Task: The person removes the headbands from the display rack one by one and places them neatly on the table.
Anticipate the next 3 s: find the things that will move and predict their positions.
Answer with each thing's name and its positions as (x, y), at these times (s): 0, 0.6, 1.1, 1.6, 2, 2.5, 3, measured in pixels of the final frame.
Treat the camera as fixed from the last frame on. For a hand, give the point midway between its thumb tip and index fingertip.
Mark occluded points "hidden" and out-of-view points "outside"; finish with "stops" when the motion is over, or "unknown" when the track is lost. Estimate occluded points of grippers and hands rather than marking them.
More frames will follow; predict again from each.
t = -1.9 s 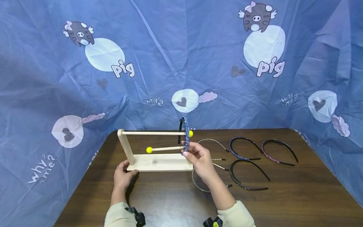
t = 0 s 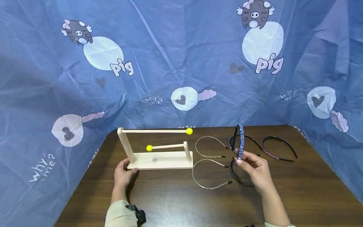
light blue rhinestone headband: (240, 139) (267, 147) (281, 154) (286, 160) (285, 166) (283, 172) (280, 173)
right hand: (233, 154) (256, 159) (271, 165) (278, 171) (279, 178) (278, 182) (276, 181)

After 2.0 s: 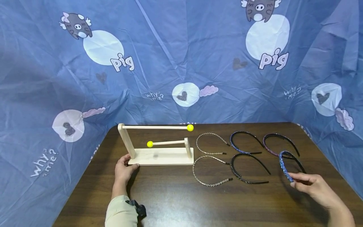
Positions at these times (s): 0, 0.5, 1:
light blue rhinestone headband: (286, 165) (285, 170) (281, 171)

